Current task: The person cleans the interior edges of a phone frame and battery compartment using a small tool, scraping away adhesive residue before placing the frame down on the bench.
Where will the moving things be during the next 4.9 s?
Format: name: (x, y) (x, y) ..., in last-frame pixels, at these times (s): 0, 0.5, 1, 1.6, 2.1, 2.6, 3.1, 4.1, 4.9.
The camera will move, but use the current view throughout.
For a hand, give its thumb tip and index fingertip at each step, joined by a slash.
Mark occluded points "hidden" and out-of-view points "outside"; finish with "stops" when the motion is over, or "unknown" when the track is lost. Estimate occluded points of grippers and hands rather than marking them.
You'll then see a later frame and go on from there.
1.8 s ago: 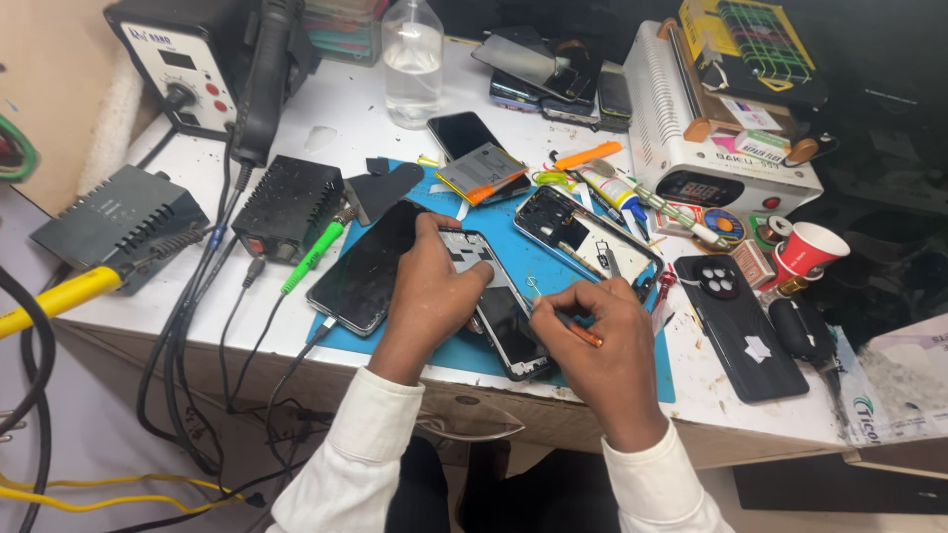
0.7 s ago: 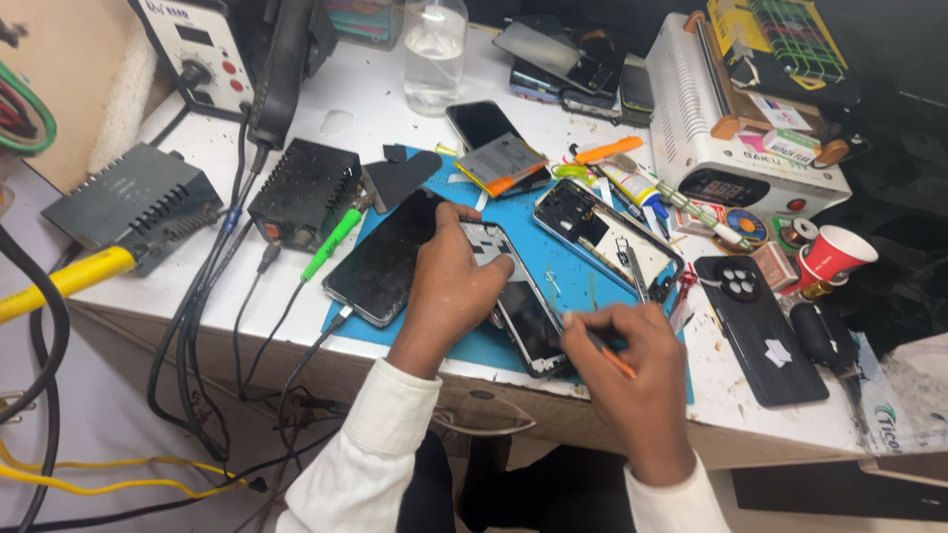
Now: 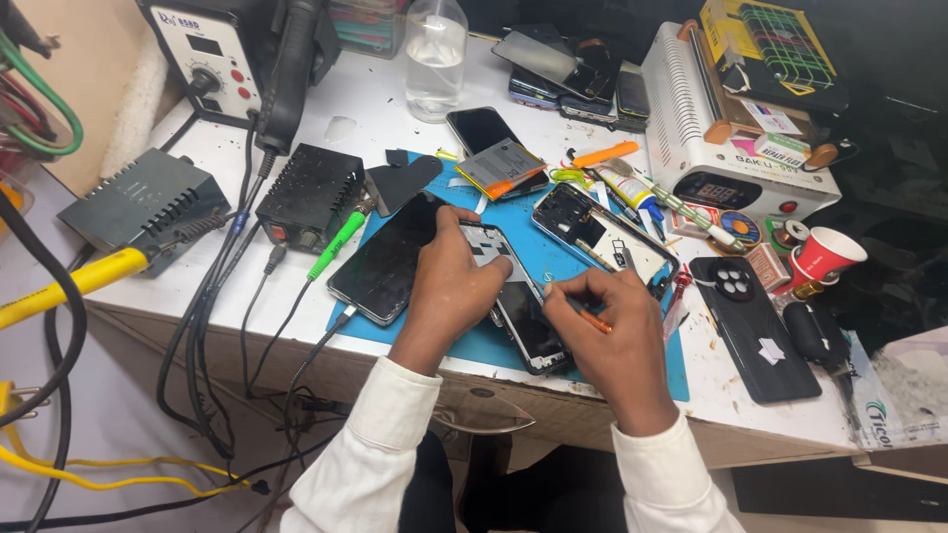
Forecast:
disassembled phone frame, silver and black: (511, 298) (512, 296) (512, 299) (515, 299) (516, 298) (519, 298) (587, 421) (525, 306) (524, 306)
orange-handled scraping tool: (579, 311) (596, 328) (591, 332) (605, 345) (615, 348) (625, 312) (687, 367) (638, 388) (640, 390)
left hand: (505, 261)/(473, 221) (504, 261)/(473, 221) (505, 258)/(472, 219) (505, 261)/(474, 221) (507, 257)/(476, 219) (507, 255)/(476, 213) (580, 391)/(535, 275) (512, 265)/(483, 224) (512, 266)/(483, 225)
right hand: (550, 298)/(560, 295) (567, 312)/(576, 310) (564, 316)/(575, 311) (570, 330)/(580, 326) (575, 329)/(583, 326) (583, 292)/(588, 279) (658, 332)/(663, 302) (602, 366)/(614, 364) (608, 368)/(622, 372)

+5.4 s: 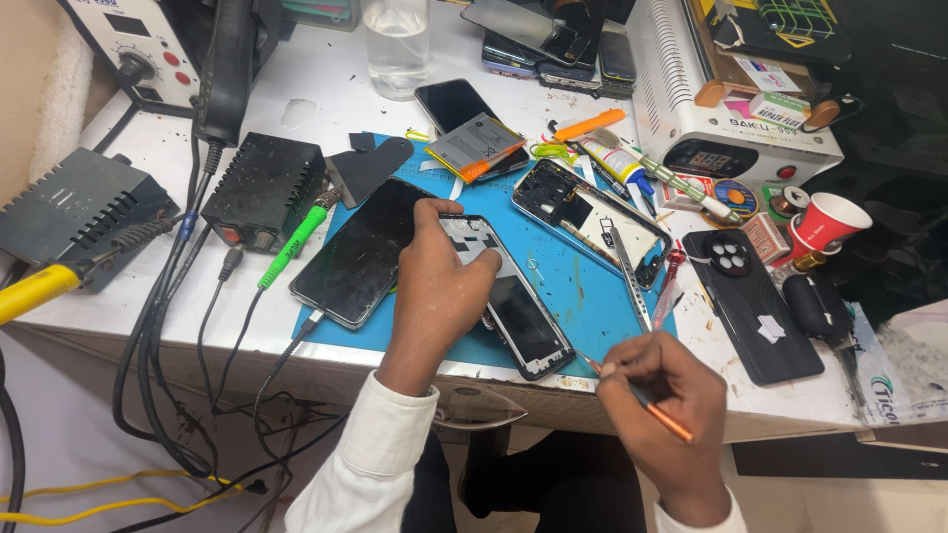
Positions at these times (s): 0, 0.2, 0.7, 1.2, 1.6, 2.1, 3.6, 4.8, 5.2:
orange-handled scraping tool: (643, 401) (627, 394) (599, 351) (586, 330) (572, 303) (583, 318) (594, 323) (564, 275) (594, 324)
right hand: (605, 373)/(624, 385) (594, 364)/(606, 375) (570, 332)/(578, 341) (558, 309)/(572, 325) (545, 286)/(560, 299) (550, 296)/(564, 309) (556, 299)/(567, 310) (532, 261)/(547, 274) (561, 306)/(574, 319)

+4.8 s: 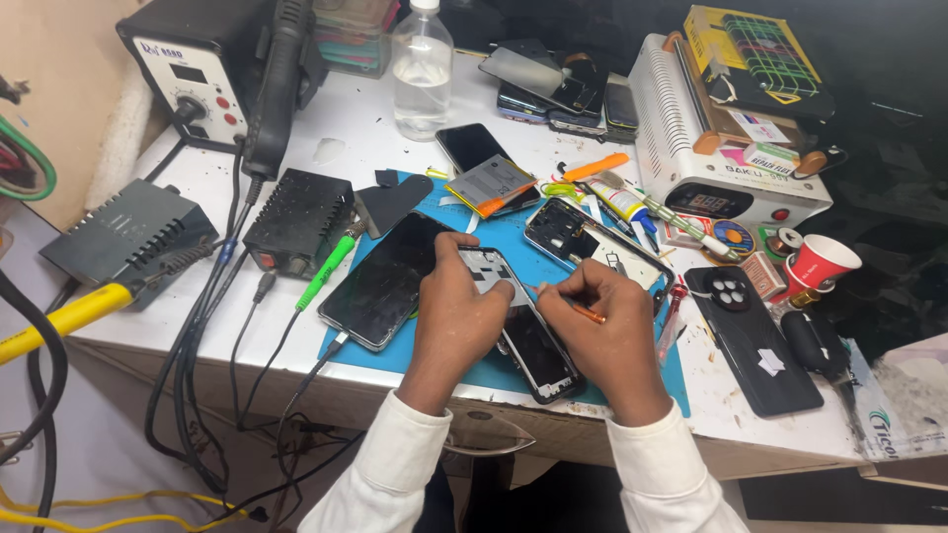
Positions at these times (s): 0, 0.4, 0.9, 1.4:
disassembled phone frame, silver and black: (517, 324) (515, 324) (518, 328) (528, 358)
orange-handled scraping tool: (573, 305) (602, 351) (624, 381) (593, 346)
left hand: (502, 285)/(473, 245) (502, 284)/(473, 242) (504, 289)/(473, 246) (508, 310)/(476, 264)
right hand: (543, 292)/(557, 305) (571, 334)/(582, 347) (588, 357)/(594, 371) (562, 332)/(575, 337)

